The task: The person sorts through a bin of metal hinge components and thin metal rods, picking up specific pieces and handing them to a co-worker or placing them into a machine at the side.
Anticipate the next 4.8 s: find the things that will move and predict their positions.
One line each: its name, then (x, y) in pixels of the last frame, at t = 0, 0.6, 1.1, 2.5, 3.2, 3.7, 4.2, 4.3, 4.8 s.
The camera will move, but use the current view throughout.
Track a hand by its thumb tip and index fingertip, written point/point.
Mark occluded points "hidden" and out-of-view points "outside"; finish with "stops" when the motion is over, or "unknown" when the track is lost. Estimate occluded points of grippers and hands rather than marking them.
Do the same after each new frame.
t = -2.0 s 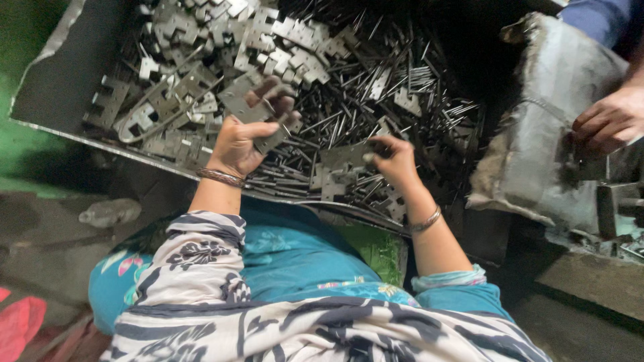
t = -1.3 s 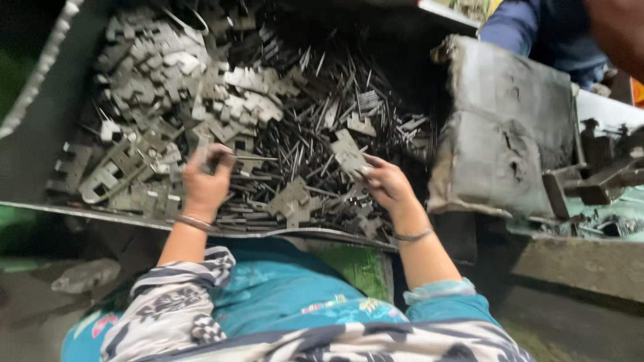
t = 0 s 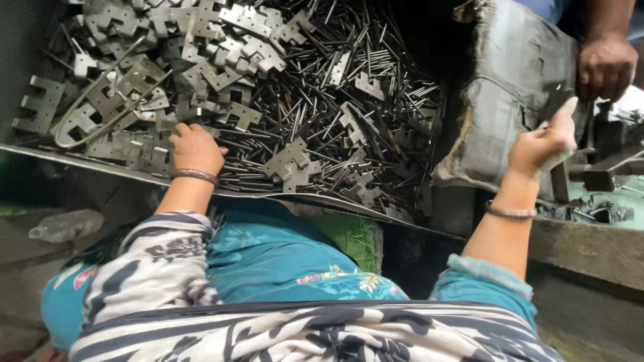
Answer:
notched steel hinge leaf: (555, 109) (522, 136) hidden hidden hidden hidden hidden hidden hidden
notched steel hinge leaf: (551, 107) (514, 136) hidden hidden hidden hidden hidden hidden hidden
notched steel hinge leaf: hidden hidden (228, 106) (516, 116) (517, 137) hidden hidden hidden hidden
notched steel hinge leaf: (352, 123) (351, 124) (387, 102) (512, 116) (509, 137) hidden hidden hidden hidden
notched steel hinge leaf: hidden hidden hidden hidden (181, 84) (284, 141) (292, 156) (294, 127) (546, 106)
notched steel hinge leaf: hidden hidden hidden hidden (293, 175) (365, 142) (303, 159) (322, 151) (541, 104)
left hand: (230, 150)/(192, 128) (232, 163)/(218, 153) (237, 141)/(233, 91) (198, 146)/(180, 128) (208, 105)/(191, 69) (275, 138)/(277, 137) (267, 124)/(295, 128) (299, 116)/(309, 128) (221, 144)/(184, 110)
right hand: (543, 128)/(568, 97) (351, 137)/(346, 107) (388, 107)/(409, 79) (528, 137)/(532, 126) (307, 169)/(295, 162) (376, 149)/(382, 140) (311, 172)/(302, 144) (328, 150)/(324, 126) (544, 127)/(566, 105)

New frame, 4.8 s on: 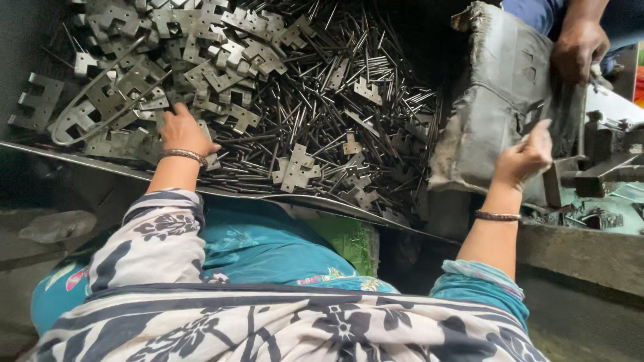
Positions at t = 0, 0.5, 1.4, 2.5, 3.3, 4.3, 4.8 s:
notched steel hinge leaf: (533, 117) (512, 144) (512, 144) (512, 144) hidden hidden hidden
notched steel hinge leaf: (529, 115) (503, 141) (503, 141) (503, 141) hidden hidden hidden
notched steel hinge leaf: (206, 146) (252, 134) (237, 130) (540, 131) (521, 145) (521, 145) hidden
notched steel hinge leaf: (298, 167) (288, 175) (352, 161) (536, 130) (511, 141) (511, 141) hidden
notched steel hinge leaf: hidden hidden (296, 173) (296, 173) (335, 172) (407, 130) (500, 127)
notched steel hinge leaf: hidden hidden hidden hidden (273, 141) (425, 129) (509, 128)
left hand: (218, 147)/(182, 112) (239, 118)/(232, 106) (254, 119)/(262, 126) (213, 156)/(198, 145) (270, 150)/(274, 140) (206, 159)/(197, 135) (226, 140)/(223, 136)
right hand: (532, 137)/(553, 116) (307, 179)/(285, 145) (353, 157)/(348, 136) (540, 145)/(550, 123) (330, 175)/(331, 163) (412, 145)/(413, 124) (496, 150)/(512, 120)

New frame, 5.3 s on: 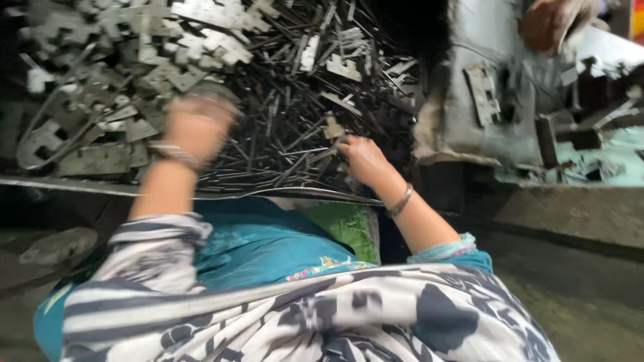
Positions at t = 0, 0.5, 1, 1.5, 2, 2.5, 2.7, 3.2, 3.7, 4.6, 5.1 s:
notched steel hinge leaf: (213, 99) (289, 141) (266, 147) (364, 123) (509, 94) (497, 94) (497, 94) (497, 94) (497, 94) (497, 94) hidden
notched steel hinge leaf: (342, 151) (392, 131) (305, 134) (375, 119) (504, 93) (488, 95) (488, 95) (488, 95) (488, 95) (488, 95) hidden
notched steel hinge leaf: hidden hidden hidden hidden hidden (228, 75) (163, 86) (264, 143) (266, 141) (503, 88) (512, 101)
notched steel hinge leaf: hidden hidden hidden hidden hidden hidden (350, 170) (395, 130) (288, 138) (498, 88) (503, 102)
left hand: (226, 116)/(228, 104) (279, 151)/(281, 145) (272, 125)/(286, 122) (201, 146)/(148, 114) (203, 144)/(196, 139) (230, 106)/(207, 65) (167, 94)/(142, 63) (251, 146)/(248, 129) (272, 130)/(287, 119) (145, 129)/(133, 118) (247, 127)/(245, 116)
right hand: (347, 168)/(334, 139) (410, 114)/(387, 105) (314, 138)/(317, 102) (379, 136)/(374, 109) (468, 112)/(479, 71) (351, 176)/(347, 150) (351, 173)/(342, 156) (406, 118)/(399, 103) (301, 144)/(298, 111) (494, 100)/(501, 78) (338, 165)/(343, 140)

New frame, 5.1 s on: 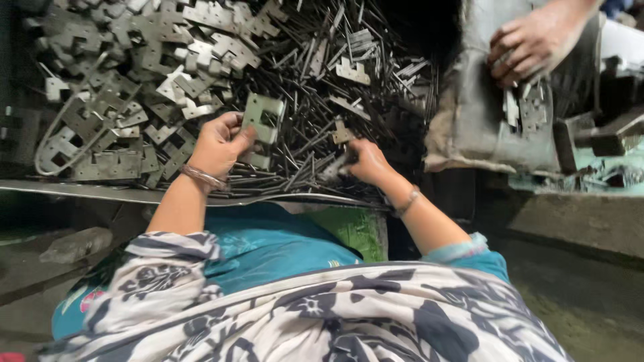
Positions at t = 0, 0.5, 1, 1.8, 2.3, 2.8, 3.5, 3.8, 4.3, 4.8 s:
notched steel hinge leaf: (262, 126) (257, 153) (157, 131) (228, 163) (328, 131) (528, 85) (486, 92) (486, 92) hidden hidden
notched steel hinge leaf: (336, 167) (373, 105) (378, 79) (277, 109) (334, 133) (521, 84) (476, 92) (476, 92) hidden hidden
notched steel hinge leaf: hidden hidden hidden hidden hidden hidden (170, 110) (281, 144) (219, 143) (329, 120)
left hand: (254, 133)/(252, 122) (250, 133)/(256, 139) (183, 142)/(161, 93) (206, 133)/(224, 132) (203, 161)/(178, 156) (180, 142)/(173, 141) (196, 113)/(199, 102) (286, 153)/(275, 151) (239, 119)/(244, 117) (257, 116)/(234, 98)
right hand: (346, 168)/(350, 144) (389, 114)/(405, 113) (400, 66)/(395, 58) (289, 126)/(284, 106) (343, 134)/(327, 116) (483, 92)/(491, 60) (351, 141)/(338, 123) (345, 135)/(343, 122) (343, 140)/(343, 121) (352, 123)/(342, 103)

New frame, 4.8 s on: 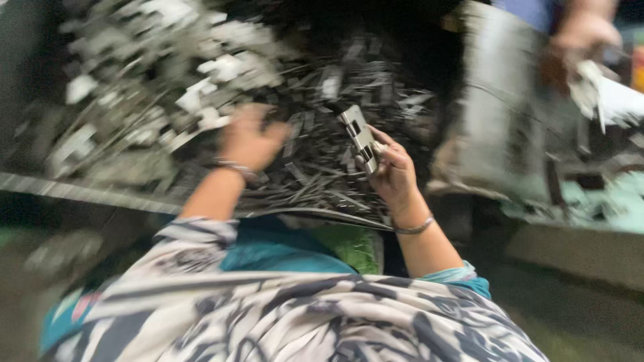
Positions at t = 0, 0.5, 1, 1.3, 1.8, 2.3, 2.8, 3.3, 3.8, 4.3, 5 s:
notched steel hinge leaf: (355, 141) (529, 130) (506, 142) (506, 142) (506, 142) hidden hidden hidden hidden hidden hidden
notched steel hinge leaf: (363, 137) (527, 127) (497, 141) (497, 141) (497, 141) hidden hidden hidden hidden hidden hidden
notched steel hinge leaf: hidden hidden (232, 149) (194, 170) (195, 138) (275, 136) (305, 145) (452, 116) (534, 120) (555, 153) hidden
notched steel hinge leaf: hidden hidden hidden hidden (336, 148) (390, 149) (319, 151) (452, 123) (527, 117) (544, 150) hidden
left hand: (282, 130)/(262, 112) (214, 113)/(164, 97) (213, 152)/(206, 128) (200, 177)/(195, 168) (196, 112)/(200, 109) (271, 141)/(275, 134) (313, 148)/(313, 140) (231, 115)/(212, 81) (217, 131)/(202, 125) (203, 148)/(194, 144) (198, 144)/(193, 138)
right hand: (373, 145)/(364, 126) (520, 146)/(535, 122) (276, 147)/(261, 132) (247, 139)/(245, 126) (347, 160)/(341, 140) (390, 157)/(393, 139) (327, 165)/(319, 138) (454, 139)/(463, 116) (529, 131)/(549, 111) (481, 199)/(481, 182) (488, 199)/(484, 181)

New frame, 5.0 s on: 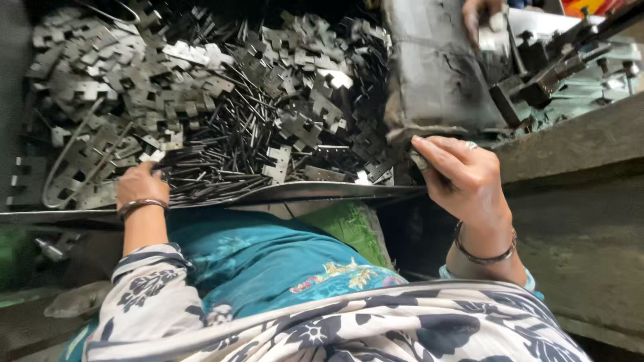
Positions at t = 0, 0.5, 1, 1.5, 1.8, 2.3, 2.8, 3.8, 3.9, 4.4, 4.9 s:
notched steel hinge leaf: (153, 161) (132, 171) (211, 135) (234, 131) (249, 142) (195, 170) (388, 88) (458, 74) (458, 74) hidden hidden
notched steel hinge leaf: hidden hidden (289, 143) (329, 131) (321, 146) (227, 138) (392, 91) (450, 75) (450, 75) hidden hidden
notched steel hinge leaf: hidden hidden hidden hidden hidden hidden hidden (171, 139) (193, 140) (214, 149) (234, 163)
notched steel hinge leaf: hidden hidden hidden hidden hidden hidden hidden (284, 125) (301, 128) (331, 131) (279, 134)
left hand: (160, 173)/(155, 168) (129, 166)/(112, 150) (231, 132)/(218, 136) (238, 140)/(237, 134) (250, 151)/(250, 146) (211, 146)/(224, 137) (184, 159)/(166, 138) (184, 153)/(166, 122) (204, 144)/(196, 114) (236, 153)/(224, 154) (206, 148)/(226, 139)
right hand: (429, 157)/(416, 140) (337, 152)/(338, 118) (302, 147)/(289, 132) (340, 117)/(336, 115) (329, 144)/(323, 141) (265, 147)/(248, 113) (400, 109)/(408, 84) (293, 132)/(279, 122) (305, 132)/(298, 122) (336, 135)/(334, 124) (284, 146)/(277, 113)

